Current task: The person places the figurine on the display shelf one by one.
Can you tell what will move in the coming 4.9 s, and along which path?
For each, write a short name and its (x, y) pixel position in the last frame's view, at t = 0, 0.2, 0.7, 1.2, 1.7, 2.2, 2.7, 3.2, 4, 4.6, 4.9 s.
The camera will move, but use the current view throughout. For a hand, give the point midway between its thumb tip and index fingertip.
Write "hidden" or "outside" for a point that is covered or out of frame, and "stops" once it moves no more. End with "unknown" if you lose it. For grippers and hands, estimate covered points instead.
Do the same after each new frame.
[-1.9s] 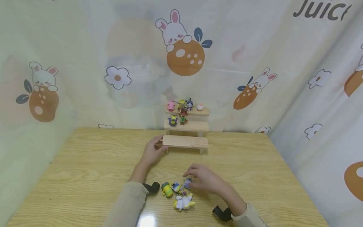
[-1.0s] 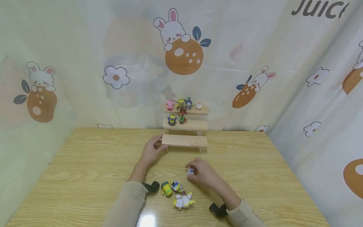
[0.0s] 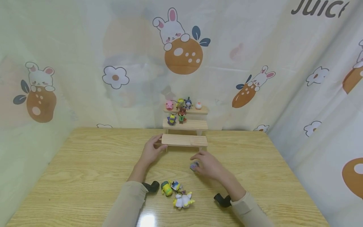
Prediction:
small blue figurine: (194, 166) (194, 166) (194, 166) (193, 167) (190, 160) (194, 160) (195, 163) (196, 156) (191, 121) stops
right hand: (198, 163) (200, 165) (199, 163) (196, 165) (194, 160) (197, 160) (198, 161) (199, 155) (196, 119) stops

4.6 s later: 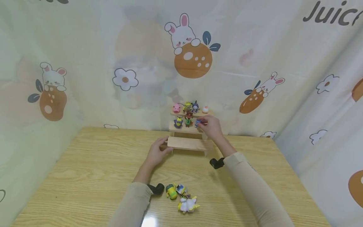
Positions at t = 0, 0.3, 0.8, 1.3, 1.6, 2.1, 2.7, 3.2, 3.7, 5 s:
yellow figurine with white long-eared hat: (188, 205) (188, 205) (188, 205) (188, 205) (188, 205) (188, 205) (188, 205) (187, 204) (188, 200) (205, 163)
right hand: (202, 122) (202, 122) (201, 122) (202, 122) (205, 122) (199, 164) (195, 207) (193, 205) (195, 198) (207, 163)

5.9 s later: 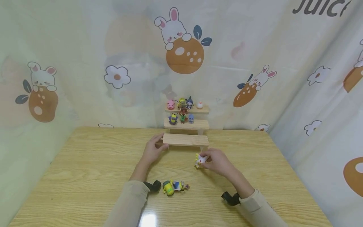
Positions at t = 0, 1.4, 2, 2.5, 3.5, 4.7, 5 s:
yellow figurine with white long-eared hat: (200, 161) (202, 115) stops
minion figurine in white and blue with brown top: (179, 186) (179, 186) (179, 186) (179, 186) (179, 186) (181, 176) (183, 175)
right hand: (206, 160) (207, 115) (207, 115) (207, 115) (207, 123) (183, 172) (190, 174)

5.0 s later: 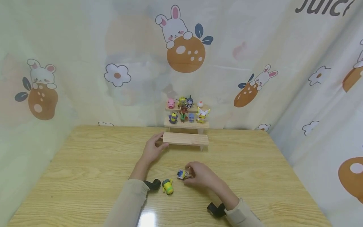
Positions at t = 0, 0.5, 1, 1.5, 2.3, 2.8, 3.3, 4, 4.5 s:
minion figurine in white and blue with brown top: (183, 175) (182, 175) (180, 175) (187, 169) (187, 168) (187, 168) (182, 147) (170, 133) (170, 134)
right hand: (190, 173) (191, 175) (190, 173) (193, 167) (192, 167) (192, 165) (188, 144) (175, 130) (174, 130)

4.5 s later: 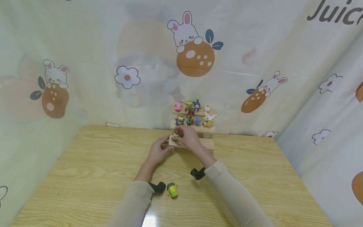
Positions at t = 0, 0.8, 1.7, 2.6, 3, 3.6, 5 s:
yellow and green minion figurine: (172, 190) (172, 190) (172, 190) (175, 189) (183, 185) (184, 181) (186, 174)
right hand: (180, 133) (182, 148) (181, 194) (179, 189) (186, 186) (188, 179) (189, 173)

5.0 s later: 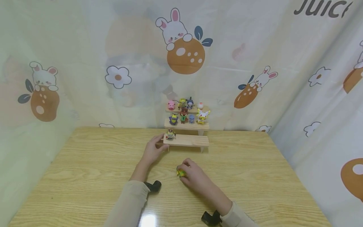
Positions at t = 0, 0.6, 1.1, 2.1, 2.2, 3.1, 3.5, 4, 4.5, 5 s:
yellow and green minion figurine: (181, 172) (185, 166) (187, 165) (186, 163) (186, 163) (184, 139) (181, 135) stops
right hand: (184, 171) (189, 164) (190, 163) (191, 160) (191, 159) (190, 137) (187, 132) stops

